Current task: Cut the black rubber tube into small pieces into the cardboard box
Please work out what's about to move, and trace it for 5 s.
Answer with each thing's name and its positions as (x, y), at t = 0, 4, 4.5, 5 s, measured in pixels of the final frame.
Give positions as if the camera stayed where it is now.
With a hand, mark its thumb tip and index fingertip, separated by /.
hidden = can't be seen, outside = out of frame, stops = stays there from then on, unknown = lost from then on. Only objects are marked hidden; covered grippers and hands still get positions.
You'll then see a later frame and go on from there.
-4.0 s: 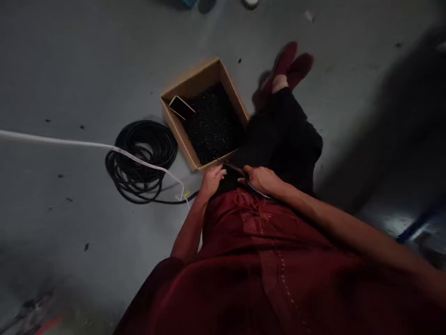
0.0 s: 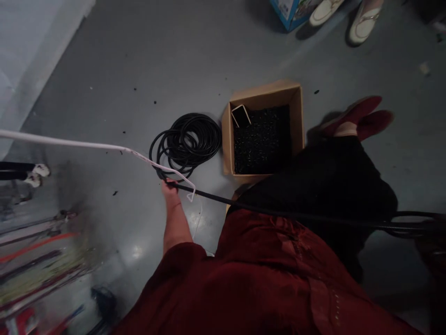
coiled black rubber tube: hidden (189, 150) (192, 149) (204, 151)
large dark scissors: hidden outside (361, 173) (342, 173)

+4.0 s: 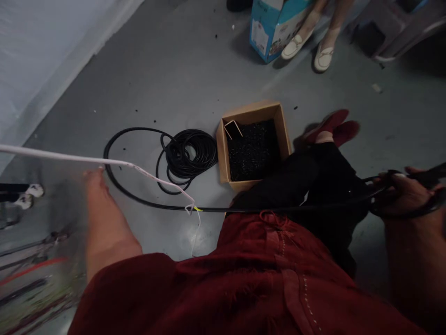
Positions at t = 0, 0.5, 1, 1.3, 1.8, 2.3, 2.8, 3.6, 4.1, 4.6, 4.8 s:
coiled black rubber tube: (187, 160) (190, 159) (200, 158) (200, 157) (198, 151) (203, 149) stops
large dark scissors: (421, 186) (332, 169) (318, 170) (314, 169) (416, 209) (292, 200) (286, 200) (284, 201) (285, 199) stops
right hand: (385, 183)/(404, 171) (307, 178)/(316, 169) (298, 175)/(302, 166) (298, 176)/(301, 169) (349, 203)/(366, 191) (284, 208)/(287, 197) (279, 208)/(280, 196) (273, 207)/(275, 193) (274, 207)/(274, 194) (269, 200)/(274, 193) (272, 198)/(276, 196)

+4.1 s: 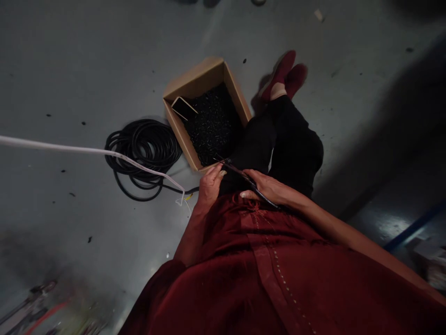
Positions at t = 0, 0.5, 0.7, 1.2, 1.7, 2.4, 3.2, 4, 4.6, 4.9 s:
right hand: (240, 195)/(240, 177) (235, 187)/(240, 174) (238, 183)/(242, 177) (239, 182)/(243, 178) (242, 178)/(245, 176) (239, 189)/(243, 173) (236, 189)/(239, 172) (237, 182)/(243, 178) (237, 178)/(244, 177) (242, 182)/(245, 175)

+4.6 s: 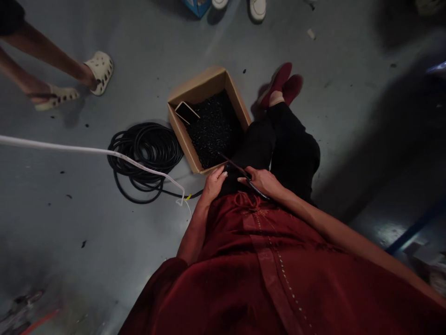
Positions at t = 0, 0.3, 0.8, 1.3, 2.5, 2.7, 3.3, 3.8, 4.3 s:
large dark scissors: (245, 176) (251, 178) (249, 181) (249, 183) (247, 181) (246, 180) (243, 179) (254, 178) (251, 181)
right hand: (238, 179)/(246, 177) (244, 182)/(247, 176) (242, 188)/(247, 176) (242, 192)/(245, 178) (239, 184)/(245, 179) (239, 182)/(245, 178) (240, 182)/(244, 178) (245, 180)/(249, 178) (245, 188)/(249, 178)

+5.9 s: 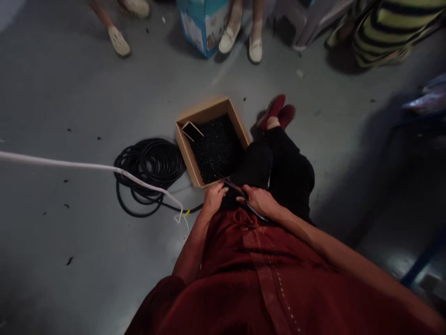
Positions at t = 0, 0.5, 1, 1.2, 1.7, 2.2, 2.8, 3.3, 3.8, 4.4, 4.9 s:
coiled black rubber tube: (151, 175) (143, 181) (141, 187) (144, 187) (151, 181) (155, 180) (155, 179) (155, 175) (155, 172) (152, 172) (150, 176)
large dark scissors: (243, 195) (241, 191) (250, 190) (256, 192) (253, 200) (251, 200) (252, 203) (249, 198) (248, 192) stops
left hand: (227, 189)/(229, 192) (225, 186)/(229, 181) (219, 183)/(220, 170) (223, 183)/(222, 171) (228, 186)/(229, 180) (232, 190)/(234, 185) (231, 191)/(234, 186) (230, 190)/(234, 183) (227, 187)/(227, 196) (227, 185)/(230, 191) (223, 183)/(225, 189)
right hand: (237, 198)/(244, 195) (238, 193)/(241, 193) (244, 194)/(247, 193) (249, 201)/(249, 188) (246, 209)/(248, 195) (243, 209)/(246, 193) (244, 213)/(244, 197) (242, 203)/(247, 197) (242, 197)/(247, 195) (240, 195)/(246, 193) (240, 193)/(248, 193)

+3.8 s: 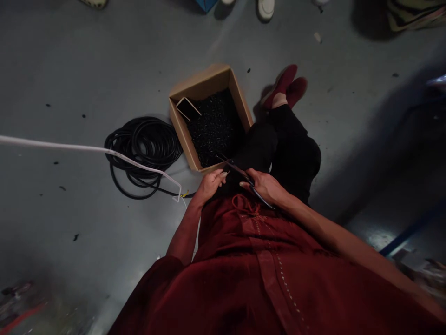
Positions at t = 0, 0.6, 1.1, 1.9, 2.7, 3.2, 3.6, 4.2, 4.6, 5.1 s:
coiled black rubber tube: (145, 155) (143, 156) (140, 160) (145, 165) (147, 162) (147, 161) (146, 162) (144, 159) stops
left hand: (226, 173)/(225, 182) (225, 170)/(228, 176) (221, 167)/(223, 174) (222, 167)/(224, 161) (223, 170)/(224, 159) (224, 171)/(225, 162) (222, 170)/(224, 162) (223, 170)/(224, 163) (223, 169)/(224, 163) (222, 168)/(224, 160)

